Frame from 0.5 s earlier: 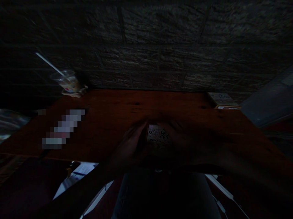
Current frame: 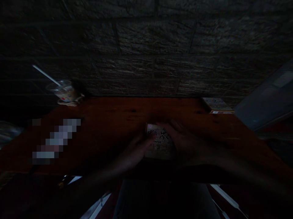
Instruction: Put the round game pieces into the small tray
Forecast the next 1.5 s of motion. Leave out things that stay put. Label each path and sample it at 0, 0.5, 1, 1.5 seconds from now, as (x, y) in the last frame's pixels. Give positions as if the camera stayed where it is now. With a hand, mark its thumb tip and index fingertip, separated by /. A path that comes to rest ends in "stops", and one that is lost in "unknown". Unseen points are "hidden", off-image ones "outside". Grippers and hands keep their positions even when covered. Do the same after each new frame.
Chinese checkers game box: (160, 142) (171, 126) (168, 132) (170, 127)
left hand: (156, 131)/(155, 130) (163, 117)/(167, 117) (159, 114)/(164, 122) (163, 114)/(166, 118)
right hand: (168, 166)/(154, 124) (170, 105)/(169, 113) (166, 111)/(165, 118) (171, 109)/(167, 116)

